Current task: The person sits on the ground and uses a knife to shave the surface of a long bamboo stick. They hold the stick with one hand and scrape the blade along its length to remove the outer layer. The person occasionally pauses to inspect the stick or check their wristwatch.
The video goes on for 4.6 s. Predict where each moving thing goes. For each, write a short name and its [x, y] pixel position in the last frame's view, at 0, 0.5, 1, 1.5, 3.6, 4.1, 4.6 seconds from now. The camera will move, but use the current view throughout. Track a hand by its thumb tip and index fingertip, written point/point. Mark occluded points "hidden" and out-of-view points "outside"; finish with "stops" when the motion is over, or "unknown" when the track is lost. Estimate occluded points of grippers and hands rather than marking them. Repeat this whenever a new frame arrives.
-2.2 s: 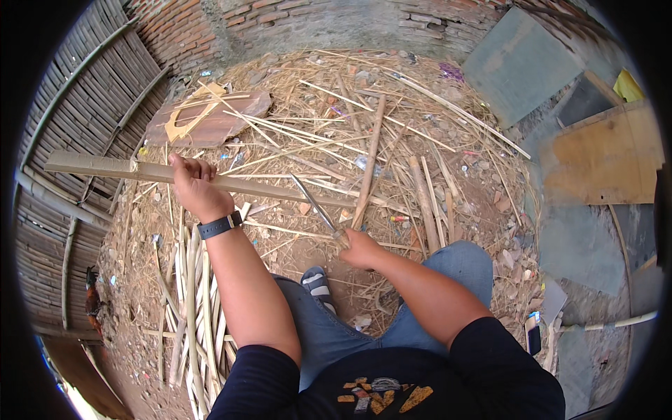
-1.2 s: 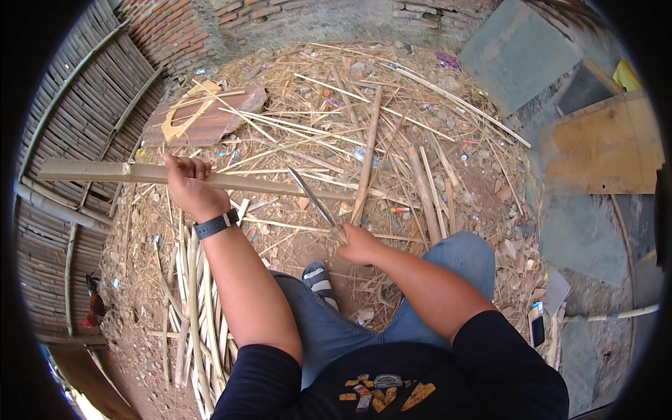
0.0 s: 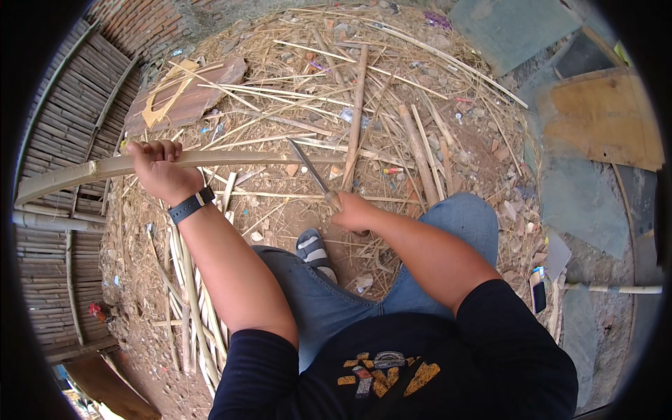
long knife with wooden handle: [314, 173] [301, 169] [288, 169] [292, 168] [302, 169] stops
left hand: [126, 145]/[149, 149] [132, 142]/[150, 151] [133, 142]/[152, 147] [134, 141]/[153, 146] [133, 143]/[152, 152] [132, 142]/[152, 152] [139, 137]/[157, 147]
right hand: [335, 218]/[340, 205] [331, 210]/[334, 194] [325, 216]/[325, 196] [327, 214]/[327, 195] [331, 218]/[334, 199] stops

